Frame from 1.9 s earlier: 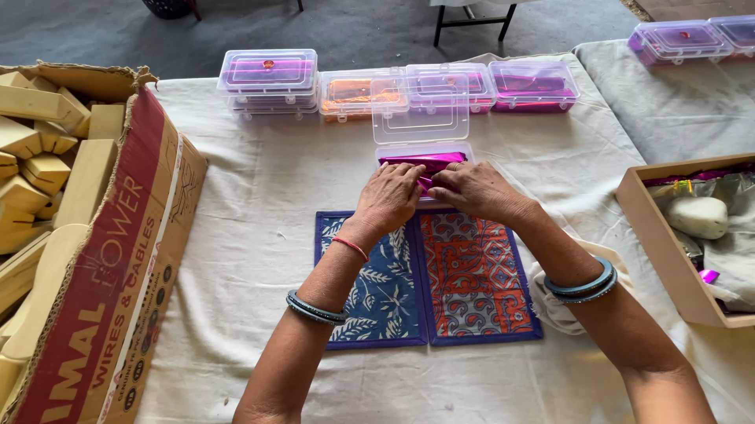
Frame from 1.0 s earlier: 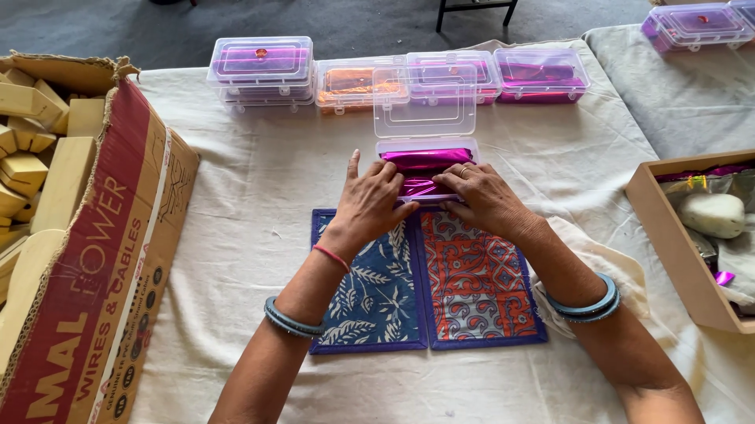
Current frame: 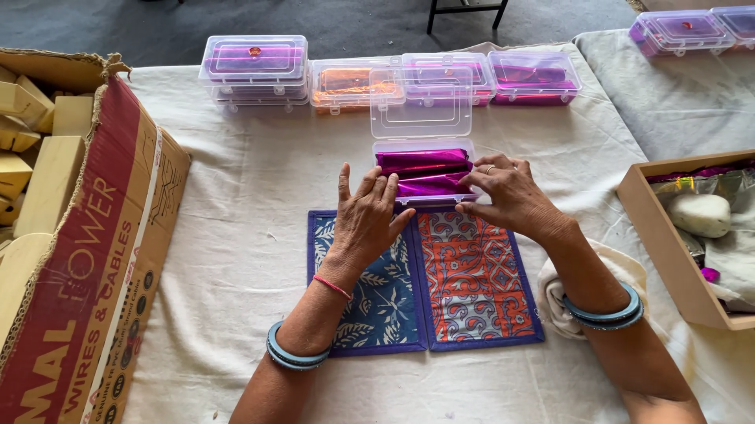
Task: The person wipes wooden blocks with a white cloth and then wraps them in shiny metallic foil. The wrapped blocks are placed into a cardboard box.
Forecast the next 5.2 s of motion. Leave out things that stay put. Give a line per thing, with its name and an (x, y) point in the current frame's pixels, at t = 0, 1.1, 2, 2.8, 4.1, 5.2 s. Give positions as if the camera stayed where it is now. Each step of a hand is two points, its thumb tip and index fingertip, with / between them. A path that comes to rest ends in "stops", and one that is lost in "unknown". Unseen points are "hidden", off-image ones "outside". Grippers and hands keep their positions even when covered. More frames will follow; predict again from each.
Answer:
clear plastic hinged box: (422, 146) (422, 146) (422, 146) (430, 142) (435, 169) (439, 166)
left hand: (414, 210)/(393, 174) (376, 177)/(366, 160) (413, 210)/(403, 178) (417, 219)/(410, 183) (390, 186)/(386, 171) (396, 182)/(394, 171)
right hand: (458, 213)/(461, 188) (455, 195)/(467, 170) (465, 185)/(461, 177) (485, 88)/(475, 94) (471, 193)/(476, 168) (478, 179)/(486, 159)

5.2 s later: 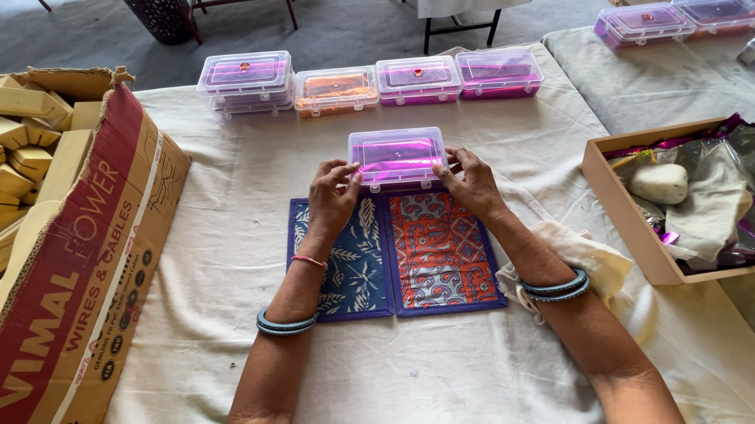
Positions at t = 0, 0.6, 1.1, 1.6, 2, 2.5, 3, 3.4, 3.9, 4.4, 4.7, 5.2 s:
clear plastic hinged box: (398, 158) (397, 159) (391, 152) (389, 154) (388, 157) (392, 158) (397, 167) (402, 148) (351, 81) (341, 74) (332, 78) (332, 79)
folded magenta foil bundle: (398, 166) (399, 168) (395, 160) (394, 162) (390, 166) (393, 166) (396, 176) (401, 159) (351, 89) (343, 82) (333, 84) (333, 86)
left hand: (359, 174)/(358, 165) (377, 195)/(362, 174) (375, 191)/(366, 169) (365, 185)/(368, 171) (356, 191)/(337, 167) (350, 188)/(344, 165) (350, 190)/(346, 168) (348, 185)/(345, 169) (353, 189)/(354, 180) (356, 190)/(356, 182) (357, 191)/(358, 182) (362, 191)/(362, 182)
right hand: (434, 167)/(445, 151) (434, 168)/(445, 151) (432, 174)/(440, 156) (435, 172)/(441, 159) (434, 170)/(439, 166) (439, 160)/(443, 169) (439, 169)/(446, 163) (450, 153)/(457, 146) (386, 73)/(390, 71) (379, 67)/(379, 69) (368, 72)/(369, 78) (393, 136)/(398, 116)

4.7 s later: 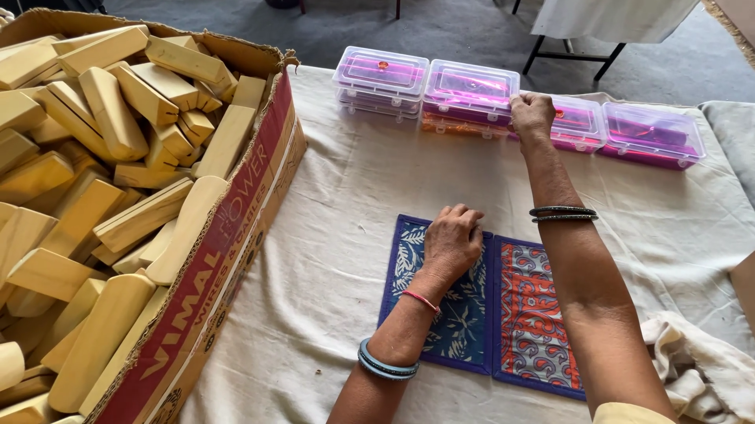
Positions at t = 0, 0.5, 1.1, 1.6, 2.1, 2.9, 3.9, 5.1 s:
white wiping cloth: (698, 367) (698, 367) (670, 419) (638, 313) (638, 319) (643, 322) (626, 312) (529, 276)
rounded wooden block: (114, 112) (114, 112) (114, 112) (114, 112) (128, 135) (107, 99) (504, 248) (540, 259)
left hand: (479, 226)/(479, 216) (482, 227)/(483, 216) (483, 248)/(483, 226) outside (122, 149)/(100, 129) (105, 111)/(63, 103) (486, 248)/(487, 240) (509, 260)/(521, 252)
right hand: (512, 96)/(508, 102) (527, 174)/(537, 153) outside/(678, 387) (652, 310)/(647, 292) (630, 336)/(644, 298) (631, 348)/(654, 301) (637, 324)/(644, 296) (527, 295)/(534, 265)

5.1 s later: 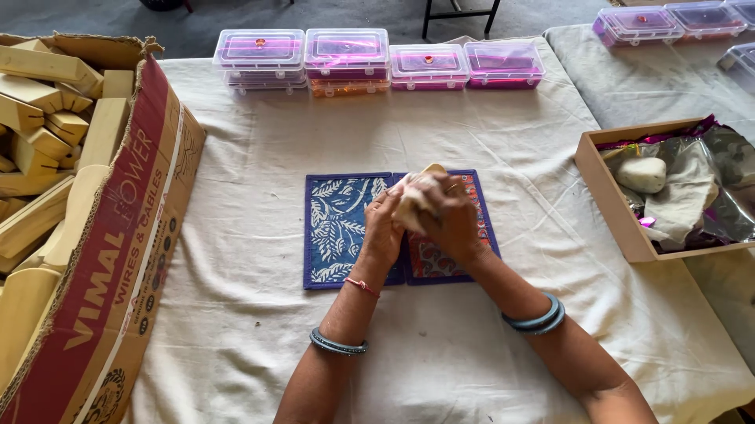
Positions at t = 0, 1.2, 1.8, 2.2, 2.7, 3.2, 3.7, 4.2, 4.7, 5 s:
white wiping cloth: (418, 198) (407, 219) (424, 203) (440, 185) (459, 185) (411, 202) (429, 187) (400, 217) (464, 169) (436, 189)
rounded wooden block: (425, 183) (409, 182) (429, 185) (423, 213) (443, 204) (417, 181) (422, 221) (409, 178) (433, 203) (425, 221)
left hand: (397, 187)/(409, 180) (383, 195)/(406, 182) (410, 194)/(427, 191) (415, 192)/(430, 200) (441, 201)/(444, 215) (404, 197)/(423, 194) (413, 194)/(433, 214) (384, 194)/(399, 173) (426, 193)/(439, 185) (416, 192)/(434, 194)
right hand: (415, 212)/(414, 185) (414, 225)/(417, 197) (433, 209)/(437, 187) (438, 199)/(443, 177) (457, 181)/(456, 171) (419, 214)/(419, 184) (428, 206)/(437, 180) (403, 237)/(406, 213) (458, 182)/(467, 167) (435, 196)/(437, 172)

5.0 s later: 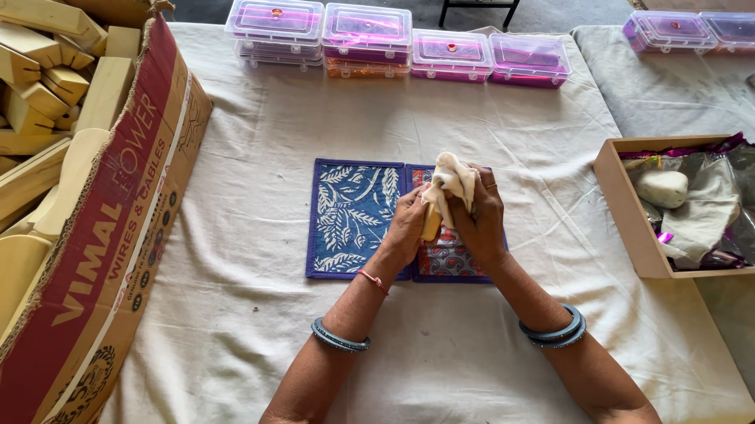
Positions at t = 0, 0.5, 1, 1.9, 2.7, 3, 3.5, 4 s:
white wiping cloth: (451, 185) (430, 201) (469, 178) (411, 223) (459, 188) (437, 203) (417, 219) (443, 197)
rounded wooden block: (433, 217) (433, 194) (445, 220) (414, 182) (435, 223) (429, 208) (428, 181) (417, 194)
left hand: (428, 186)/(445, 190) (426, 199)/(441, 197) (446, 193)/(458, 201) (396, 174)/(417, 181) (438, 195)/(455, 197) (425, 193)/(445, 192) (404, 190)/(419, 180) (399, 173)/(421, 168)
right hand: (449, 192)/(454, 168) (431, 216)/(437, 189) (472, 180)/(463, 181) (410, 239)/(415, 213) (454, 195)/(467, 177) (436, 210)/(449, 185) (419, 226)/(422, 201) (435, 207)/(448, 183)

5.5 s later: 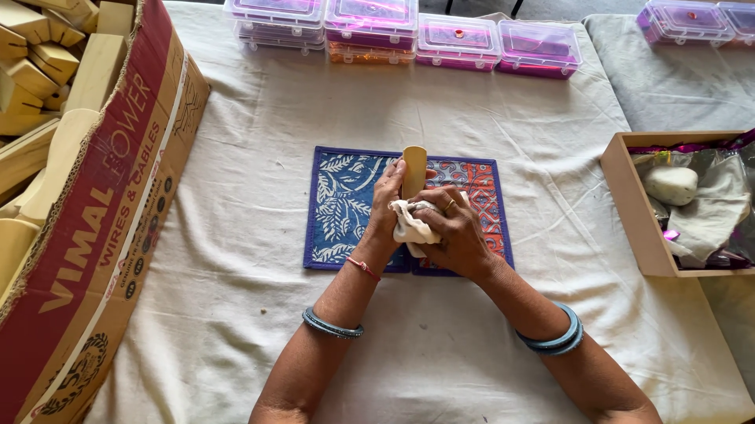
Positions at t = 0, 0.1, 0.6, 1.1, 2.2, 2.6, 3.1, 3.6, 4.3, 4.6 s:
white wiping cloth: (413, 223) (419, 220) (423, 210) (424, 215) (435, 198) (431, 198) (432, 198) (430, 200) (413, 224) (474, 180)
rounded wooden block: (413, 175) (411, 175) (426, 172) (432, 173) (422, 173) (420, 170) (420, 166) (429, 164) (416, 175) (433, 202)
left hand: (399, 160)/(416, 159) (395, 160)/(414, 156) (412, 167)/(428, 167) (412, 161)/(437, 173) (424, 171)/(434, 166) (420, 169)/(431, 167) (419, 170)/(429, 168) (413, 163)/(439, 174) (386, 158)/(424, 169) (450, 191)/(453, 187)
right hand: (413, 239)/(414, 213) (415, 234)/(418, 213) (424, 216)/(433, 188) (417, 227)/(424, 201) (431, 206)/(442, 178) (429, 209)/(434, 180) (428, 208)/(435, 179) (425, 212)/(441, 181) (407, 240)/(414, 213) (458, 192)/(472, 172)

